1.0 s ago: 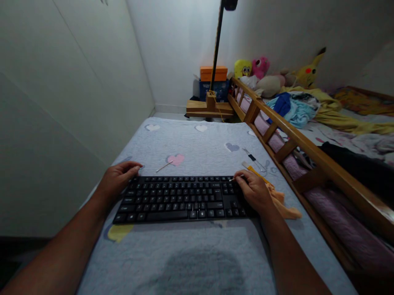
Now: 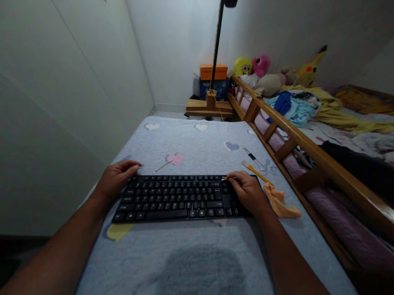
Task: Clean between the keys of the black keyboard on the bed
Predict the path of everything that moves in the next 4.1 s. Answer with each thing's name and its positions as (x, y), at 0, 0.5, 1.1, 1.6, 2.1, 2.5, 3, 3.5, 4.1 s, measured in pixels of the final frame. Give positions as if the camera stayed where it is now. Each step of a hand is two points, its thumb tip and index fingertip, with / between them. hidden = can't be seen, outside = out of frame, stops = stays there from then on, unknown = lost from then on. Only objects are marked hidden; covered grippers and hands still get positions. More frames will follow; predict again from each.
cotton swab: (230, 178) (236, 177) (243, 175) (243, 175) (243, 175) (243, 174) (241, 173) (235, 173) (231, 173)
right hand: (230, 179)/(226, 181) (238, 177)/(234, 180) (243, 175)/(240, 179) (243, 174)/(240, 177) (243, 175)/(241, 179) (243, 174)/(239, 177) (239, 173)/(236, 176) (232, 172)/(228, 175) (228, 173)/(224, 176)

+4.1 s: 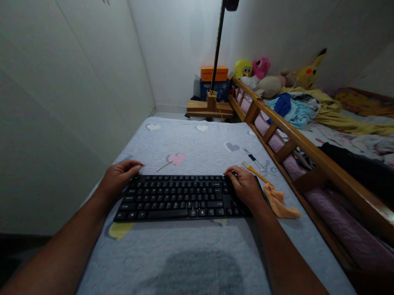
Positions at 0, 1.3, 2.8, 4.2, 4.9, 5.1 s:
cotton swab: (231, 173) (228, 177) (234, 175) (240, 175) stops
right hand: (229, 173)/(225, 176) (227, 177)/(223, 181) (232, 177)/(229, 180) (237, 175)/(234, 179) stops

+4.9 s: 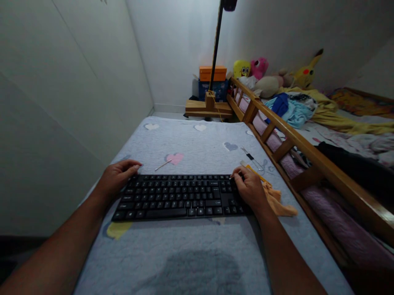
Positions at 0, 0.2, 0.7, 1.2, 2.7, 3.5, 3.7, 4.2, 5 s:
cotton swab: (238, 174) (237, 173) (237, 173) (236, 172) (224, 172) stops
right hand: (235, 175)/(233, 178) (235, 174)/(232, 176) (235, 173)/(233, 177) (235, 172)/(232, 176) (221, 172)/(218, 176) (223, 174)/(220, 179) (223, 172)/(220, 176) (223, 173)/(221, 178) (222, 170)/(219, 175)

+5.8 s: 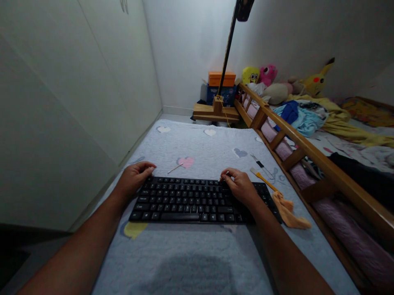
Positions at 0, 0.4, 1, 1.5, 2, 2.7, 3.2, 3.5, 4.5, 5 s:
cotton swab: (227, 176) (221, 177) (219, 177) (224, 177) (229, 177) (227, 177) (224, 178) (222, 178) stops
right hand: (224, 176)/(221, 180) (219, 177)/(216, 181) (216, 178)/(213, 182) (221, 176)/(219, 181) (226, 176)/(224, 180) (224, 176)/(222, 180) (221, 178)/(218, 181) (219, 179)/(215, 181) stops

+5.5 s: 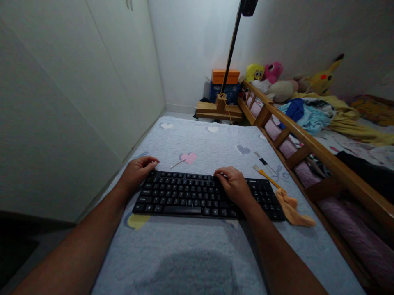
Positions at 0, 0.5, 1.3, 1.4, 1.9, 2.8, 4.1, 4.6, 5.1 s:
cotton swab: (220, 175) (218, 176) (218, 175) (218, 175) (218, 175) (218, 174) (224, 173) (229, 174) (228, 176)
right hand: (218, 175)/(213, 177) (216, 176)/(212, 179) (215, 176)/(211, 179) (215, 177)/(211, 180) (216, 176)/(211, 178) (216, 175)/(212, 177) (222, 173)/(218, 177) (226, 173)/(223, 177) (228, 176)/(224, 178)

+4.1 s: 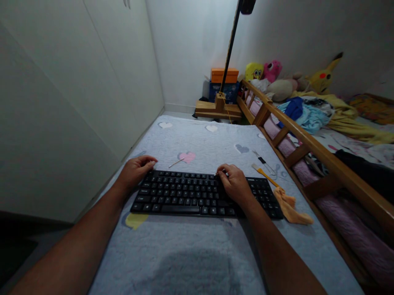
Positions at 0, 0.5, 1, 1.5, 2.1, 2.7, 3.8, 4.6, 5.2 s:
cotton swab: (222, 172) (228, 172) (227, 175) (229, 172) (232, 173) (237, 172) (238, 174) (232, 176) (227, 177)
right hand: (220, 172)/(217, 176) (224, 171)/(222, 176) (226, 174)/(222, 177) (228, 173)/(224, 176) (229, 173)/(225, 176) (235, 172)/(232, 176) (235, 174)/(233, 178) (230, 175)/(226, 179) (226, 177)/(221, 179)

